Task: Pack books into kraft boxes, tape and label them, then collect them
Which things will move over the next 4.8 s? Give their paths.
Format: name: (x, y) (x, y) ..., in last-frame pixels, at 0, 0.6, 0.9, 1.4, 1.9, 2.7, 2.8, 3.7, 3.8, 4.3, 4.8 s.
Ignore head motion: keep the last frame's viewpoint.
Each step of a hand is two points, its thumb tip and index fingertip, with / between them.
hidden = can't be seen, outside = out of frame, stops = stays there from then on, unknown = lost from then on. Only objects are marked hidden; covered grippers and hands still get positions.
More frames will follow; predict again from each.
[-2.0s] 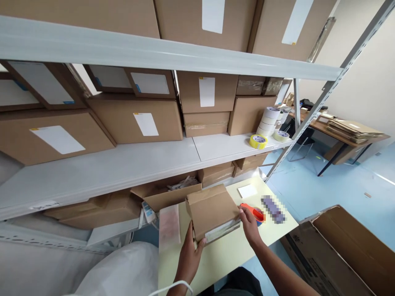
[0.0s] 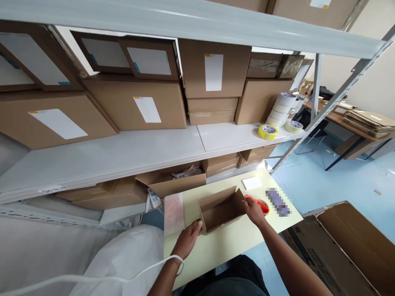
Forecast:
pink book in white wrap: (174, 213) (174, 213) (176, 211) (178, 210) (164, 201) (229, 209) (229, 209) (222, 210) (222, 210) hidden hidden
left hand: (200, 222)/(204, 222) (173, 213)/(167, 215) (174, 214)/(166, 214) (177, 214)/(170, 210) (168, 204)/(161, 201) (221, 209)/(223, 206) (221, 209)/(223, 206) (220, 228)/(216, 218) (217, 226)/(214, 219) (209, 213)/(197, 210) (206, 209)/(204, 211)
right hand: (243, 201)/(242, 203) (255, 214)/(256, 208) (257, 219)/(258, 216) (253, 220)/(253, 217) (247, 212)/(248, 207) (247, 201)/(245, 204) (246, 201)/(244, 202) (241, 205)/(238, 208) (243, 199)/(238, 202) (239, 205)/(234, 203) (256, 202)/(253, 199)

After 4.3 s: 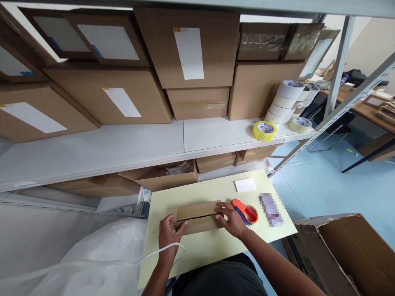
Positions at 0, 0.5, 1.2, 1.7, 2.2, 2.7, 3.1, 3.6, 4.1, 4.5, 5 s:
small kraft box: (199, 217) (201, 216) (206, 219) (199, 227) (195, 229) (199, 227) (198, 227) (203, 226) (200, 226) (202, 225) (207, 221)
orange and blue tape dispenser: (245, 212) (242, 210) (232, 214) (219, 213) (219, 216) (213, 219) (206, 219) (206, 217) stops
left hand: (184, 220)/(174, 215) (183, 215)/(182, 216) (190, 220)/(190, 222) (188, 225)/(193, 224) (190, 223)/(197, 228) (183, 225)/(188, 228) (176, 222)/(183, 227) (182, 222)/(188, 220) (188, 234)/(187, 216) (195, 234)/(185, 215) (197, 229)/(188, 207)
right hand: (217, 216)/(214, 212) (241, 212)/(239, 208) (230, 209)/(236, 216) (210, 208)/(223, 213) (210, 212)/(221, 217) (204, 218)/(215, 220) (198, 218)/(207, 220) (196, 216)/(207, 217) stops

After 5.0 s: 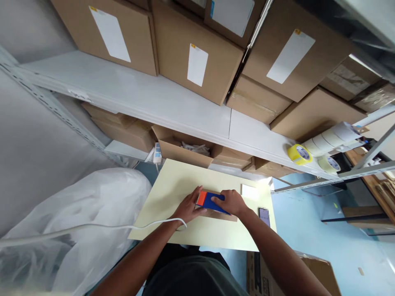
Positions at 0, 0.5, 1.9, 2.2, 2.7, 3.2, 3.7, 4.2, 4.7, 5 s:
small kraft box: (216, 207) (214, 207) (198, 205) (198, 203) (197, 203) stops
orange and blue tape dispenser: (212, 201) (230, 205) (235, 211) (238, 213) (242, 216) (235, 208) (242, 212) stops
left hand: (204, 209)/(202, 187) (201, 209)/(200, 187) (203, 221)/(215, 196) (213, 220)/(226, 202) (211, 219)/(226, 208) (213, 217)/(224, 207) (211, 219)/(221, 209) (216, 212)/(229, 197) (184, 201)/(178, 196) (184, 197)/(181, 204)
right hand: (212, 197)/(219, 202) (232, 202)/(237, 207) (240, 210)/(243, 212) (244, 212)/(246, 216) (247, 216)/(250, 218) (237, 209)/(239, 213) (245, 220)/(242, 216) (219, 217)/(224, 205) (217, 220)/(222, 204) (218, 216)/(222, 202)

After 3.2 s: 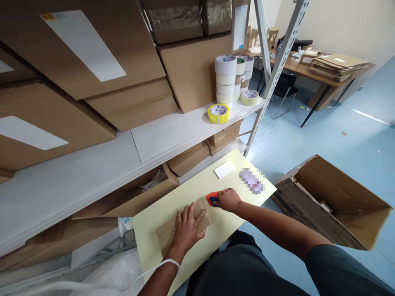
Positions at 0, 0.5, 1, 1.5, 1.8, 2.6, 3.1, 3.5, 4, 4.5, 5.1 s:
small kraft box: (183, 228) (183, 230) (183, 230) (184, 229) (184, 227) (180, 222) (185, 214) (188, 209) (188, 209) (187, 215) (185, 216)
orange and blue tape dispenser: (217, 199) (228, 193) (229, 194) (229, 194) (229, 194) (228, 194) (228, 196) (231, 208) (224, 219) (231, 230) (225, 238)
left hand: (202, 228)/(204, 212) (204, 229)/(206, 212) (201, 221)/(201, 201) (168, 242)/(164, 241) (164, 242)/(169, 246) (163, 240)/(164, 242) (191, 220)/(185, 210) (216, 204)/(217, 206) (196, 201)/(197, 205) (201, 194)/(199, 199) (198, 200)/(197, 202)
right hand: (215, 202)/(221, 201) (232, 199)/(229, 197) (203, 226)/(203, 210) (207, 226)/(203, 209) (205, 222)/(202, 208) (231, 203)/(228, 198) (233, 203)/(231, 204) (240, 216)/(233, 214) (234, 224)/(231, 223) (230, 219)/(237, 234) (226, 228)/(227, 238)

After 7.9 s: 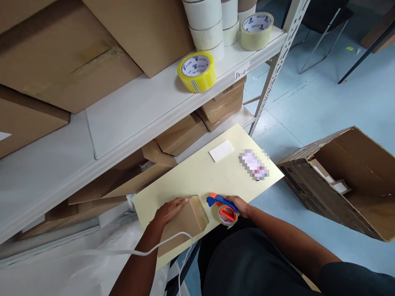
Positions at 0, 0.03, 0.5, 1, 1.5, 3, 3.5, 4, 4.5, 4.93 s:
small kraft box: (180, 224) (180, 224) (178, 224) (178, 219) (182, 215) (179, 212) (180, 210) (182, 214) (182, 210) (182, 207)
orange and blue tape dispenser: (223, 209) (223, 209) (222, 207) (221, 208) (219, 204) (223, 210) (225, 215) (224, 217) (217, 210) (229, 223)
left hand: (185, 198)/(185, 201) (185, 199)/(185, 199) (206, 225)/(207, 217) (201, 209)/(200, 208) (190, 188)/(191, 187) (193, 187)/(193, 188) (182, 183)/(183, 183) (205, 208)/(207, 200) (187, 185)/(189, 184) (178, 179)/(180, 180)
right hand: (224, 197)/(220, 202) (224, 197)/(219, 202) (222, 194)/(218, 199) (221, 195)/(219, 201) (222, 192)/(217, 198) (227, 198)/(222, 205) (227, 203)/(224, 208) (226, 203)/(223, 207) (220, 198)/(216, 202) (229, 211)/(229, 218)

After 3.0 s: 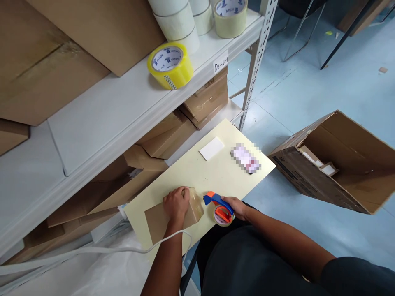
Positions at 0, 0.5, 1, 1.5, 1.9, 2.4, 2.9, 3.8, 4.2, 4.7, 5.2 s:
small kraft box: (174, 216) (175, 215) (176, 219) (177, 214) (177, 211) (177, 214) (177, 214) (175, 219) (169, 226) (175, 223) (170, 225)
orange and blue tape dispenser: (220, 208) (222, 212) (222, 214) (214, 208) (227, 220) (225, 228) (224, 208) (222, 174) stops
left hand: (186, 189)/(186, 190) (174, 187)/(176, 186) (200, 209)/(202, 201) (179, 188)/(181, 187) (169, 183)/(172, 183) (170, 184)/(172, 184) (168, 185)/(171, 186) (141, 215)/(147, 205) (140, 248)/(142, 234) unknown
right hand: (222, 196)/(218, 203) (223, 200)/(220, 206) (222, 201)/(220, 205) (215, 196)/(211, 201) (225, 208)/(225, 215) (219, 214)/(224, 220) unknown

